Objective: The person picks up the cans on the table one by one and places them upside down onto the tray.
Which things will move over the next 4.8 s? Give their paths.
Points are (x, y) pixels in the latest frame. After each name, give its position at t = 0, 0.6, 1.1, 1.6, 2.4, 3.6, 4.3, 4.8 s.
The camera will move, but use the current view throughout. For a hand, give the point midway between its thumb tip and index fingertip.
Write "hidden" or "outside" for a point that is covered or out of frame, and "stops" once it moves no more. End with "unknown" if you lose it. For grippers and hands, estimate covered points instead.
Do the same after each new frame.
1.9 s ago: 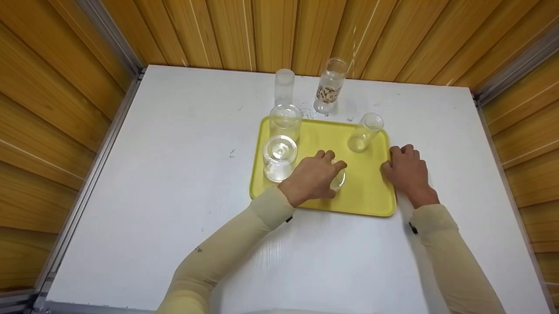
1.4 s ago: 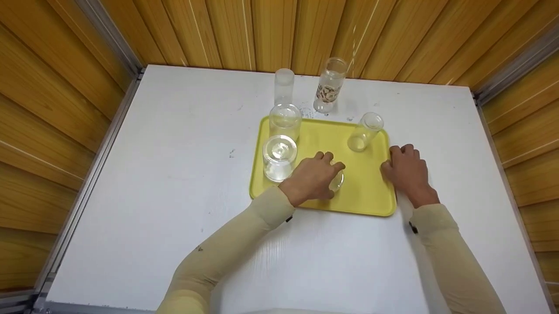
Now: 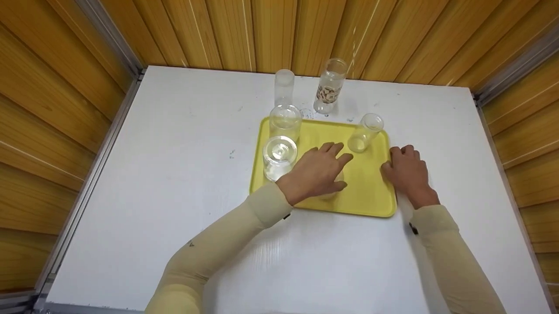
left hand: (352, 173) (343, 129) (318, 101) (301, 86) (296, 78) (292, 82) (287, 75) (281, 71)

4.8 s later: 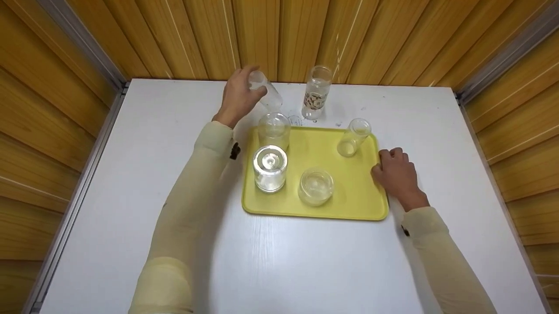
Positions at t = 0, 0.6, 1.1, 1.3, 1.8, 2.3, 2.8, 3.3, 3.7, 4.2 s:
slim plain clear can: (266, 90) (274, 88) (282, 92) (283, 95) (297, 106) (311, 120) (325, 134) (325, 138) stops
left hand: (267, 80) (267, 79) (272, 85) (273, 88) (280, 100) (291, 116) (303, 129) (304, 134) stops
right hand: (384, 162) (385, 163) (385, 162) (385, 162) (390, 153) (387, 131) (365, 127) (355, 133) stops

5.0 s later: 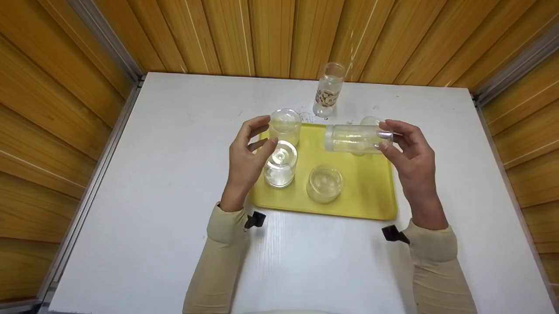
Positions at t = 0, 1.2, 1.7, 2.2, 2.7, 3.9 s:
slim plain clear can: hidden (377, 156) (380, 166) (380, 173) (379, 179) (378, 181)

